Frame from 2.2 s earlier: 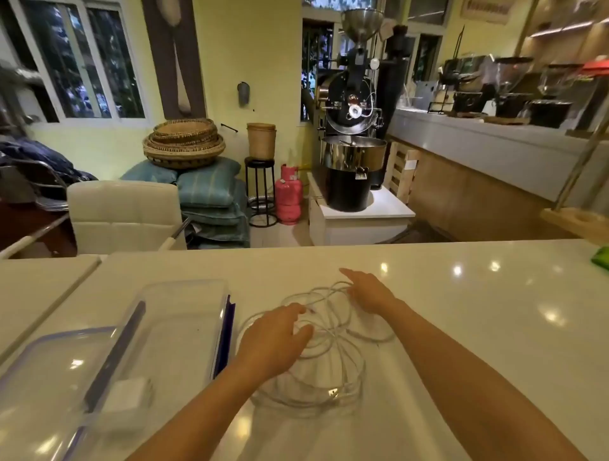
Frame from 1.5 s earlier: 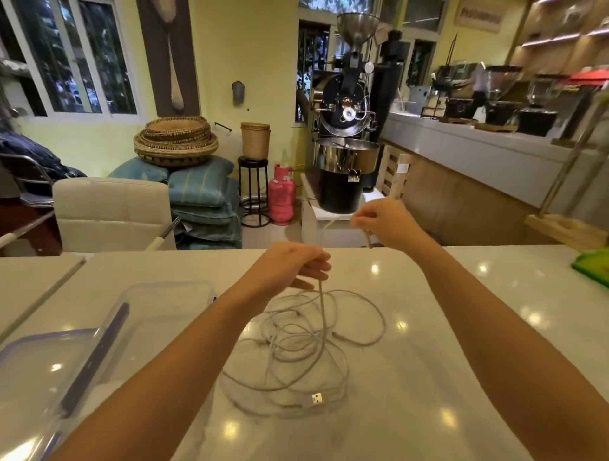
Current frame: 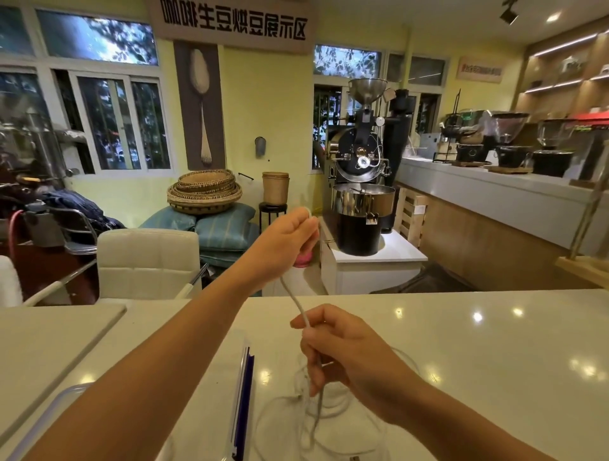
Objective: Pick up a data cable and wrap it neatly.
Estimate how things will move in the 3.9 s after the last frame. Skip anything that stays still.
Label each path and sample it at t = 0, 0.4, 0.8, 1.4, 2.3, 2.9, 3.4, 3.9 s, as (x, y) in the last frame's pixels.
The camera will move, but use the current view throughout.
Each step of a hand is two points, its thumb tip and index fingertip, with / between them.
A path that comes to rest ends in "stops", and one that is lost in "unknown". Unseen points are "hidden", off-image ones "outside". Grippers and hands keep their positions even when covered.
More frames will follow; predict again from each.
white data cable: (306, 328) (389, 294) (346, 277) (309, 259) (324, 250) (330, 254) (346, 247) (324, 255)
left hand: (316, 216)/(316, 236) (312, 249)/(318, 274) (339, 250)/(348, 269) (316, 225)/(315, 240) (335, 208)/(341, 229) (329, 253)/(332, 273) (355, 240)/(363, 260) (335, 218)/(336, 231)
right hand: (296, 324)/(285, 325) (329, 227)/(333, 238) (320, 227)/(319, 238) (315, 271)/(313, 281) (288, 270)/(286, 286) (323, 255)/(338, 254) (336, 219)/(333, 228) (303, 280)/(287, 277)

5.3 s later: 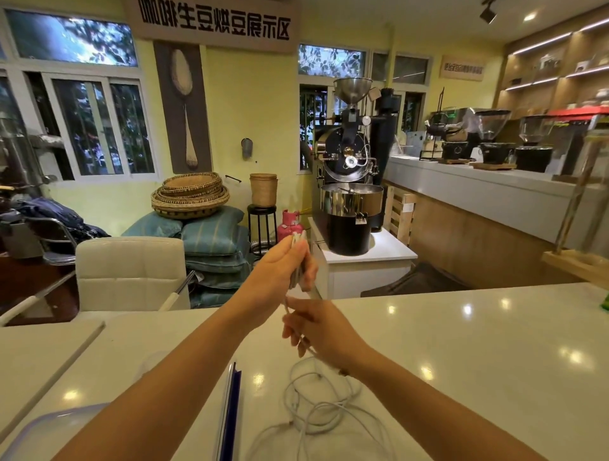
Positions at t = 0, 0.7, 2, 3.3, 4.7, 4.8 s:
white data cable: (296, 274) (287, 255) (293, 282) (309, 289) (274, 298) (264, 302)
left hand: (306, 239)/(315, 261) (286, 252)/(290, 276) (303, 258)/(306, 278) (308, 265)/(324, 271) (273, 269)/(276, 273) (263, 274)/(267, 280)
right hand: (285, 310)/(269, 301) (315, 271)/(322, 266) (291, 320)/(272, 312) (320, 284)/(310, 274) (279, 281)/(286, 279) (273, 284)/(282, 289)

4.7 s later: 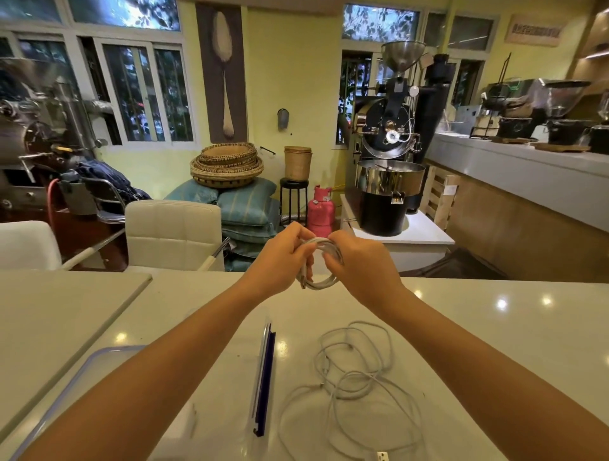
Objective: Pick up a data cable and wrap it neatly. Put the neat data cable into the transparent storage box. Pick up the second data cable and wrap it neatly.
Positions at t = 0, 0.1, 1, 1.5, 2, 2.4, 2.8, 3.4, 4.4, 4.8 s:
white data cable: (320, 264) (309, 267) (210, 347) stops
white data cable: (352, 359) (352, 359) (352, 359) (352, 359) (352, 359) (352, 359) (352, 359) (358, 358) (412, 253) (427, 256)
left hand: (317, 236)/(320, 241) (307, 240)/(310, 247) (211, 326)/(210, 324) (207, 328)/(210, 327) (206, 328)/(211, 321) (267, 285)/(270, 288) (335, 328)/(336, 321) (324, 330)/(326, 322) (358, 252)/(372, 234) (448, 224)/(441, 197)
right hand: (322, 250)/(329, 248) (315, 251)/(324, 258) (222, 329)/(227, 328) (220, 330)/(223, 329) (231, 336)/(232, 337) (302, 275)/(297, 271) (379, 323)/(375, 315) (393, 340)/(393, 343) (421, 181)/(417, 186) (412, 173)/(405, 178)

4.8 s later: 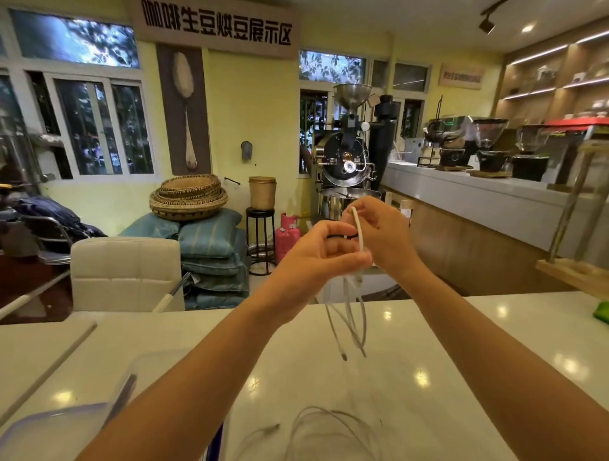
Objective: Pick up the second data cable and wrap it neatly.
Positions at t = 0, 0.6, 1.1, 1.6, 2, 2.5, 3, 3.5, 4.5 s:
white data cable: (350, 290) (329, 315) (383, 292) (403, 298) (342, 252) (333, 278) (347, 276) (352, 275) (331, 284)
left hand: (370, 258)/(366, 233) (348, 175)/(357, 190) (301, 229)/(297, 237) (327, 287)/(317, 308) (314, 231)/(319, 253) (319, 235)/(330, 257) (299, 230)/(313, 244) (327, 246)/(328, 260) (343, 192)/(355, 212)
right hand: (347, 209)/(342, 214) (290, 262)/(279, 261) (335, 284)/(317, 286) (365, 230)/(355, 263) (397, 255)/(379, 257) (314, 243)/(304, 225) (322, 253)/(326, 257) (338, 251)/(335, 253) (312, 236)/(302, 240)

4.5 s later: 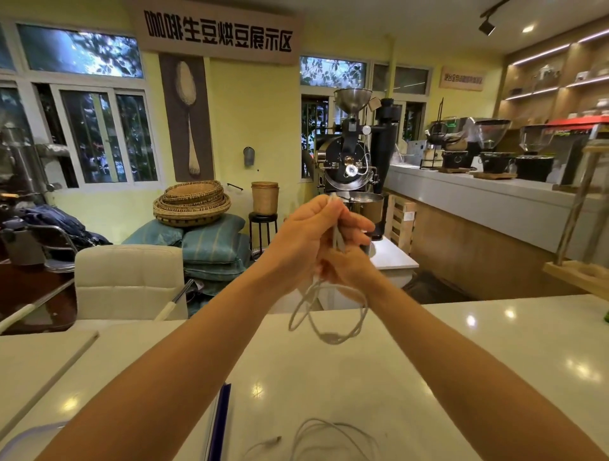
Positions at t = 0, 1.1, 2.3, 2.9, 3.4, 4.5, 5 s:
white data cable: (328, 295) (347, 245) (321, 250) (317, 238) (318, 256) (307, 276) (325, 258)
left hand: (340, 199)/(353, 221) (319, 270)/(319, 298) (303, 204)/(300, 228) (252, 161)/(260, 183) (293, 210)/(297, 231) (324, 191)/(325, 208) (319, 245)/(311, 260)
right hand: (310, 244)/(300, 249) (370, 226)/(343, 217) (351, 273)/(348, 289) (387, 333)/(394, 345) (353, 288)/(350, 297) (293, 276)/(285, 278) (364, 247)/(350, 254)

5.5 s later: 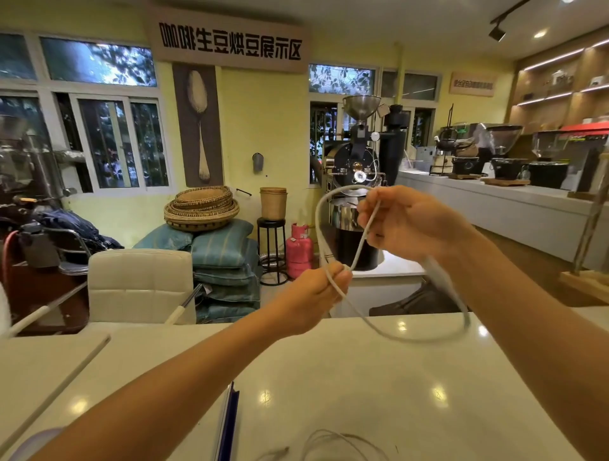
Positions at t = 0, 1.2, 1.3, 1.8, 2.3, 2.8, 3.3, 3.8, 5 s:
white data cable: (347, 266) (322, 289) (323, 289) (334, 252) (332, 269) (308, 267) (298, 266) (333, 278) (310, 286)
left hand: (350, 270)/(345, 292) (333, 184)/(344, 198) (311, 189)/(321, 203) (326, 254)/(333, 280) (340, 260)/(349, 286) (317, 209)/(329, 232) (308, 228)/(313, 245) (336, 264)/(349, 295) (319, 253)/(331, 274)
right hand: (369, 185)/(376, 200) (327, 292)/(311, 317) (337, 297)/(320, 317) (354, 217)/(343, 230) (328, 239)/(328, 240) (304, 296)/(300, 272) (300, 317)/(289, 317) (350, 220)/(340, 218) (314, 299)/(317, 306)

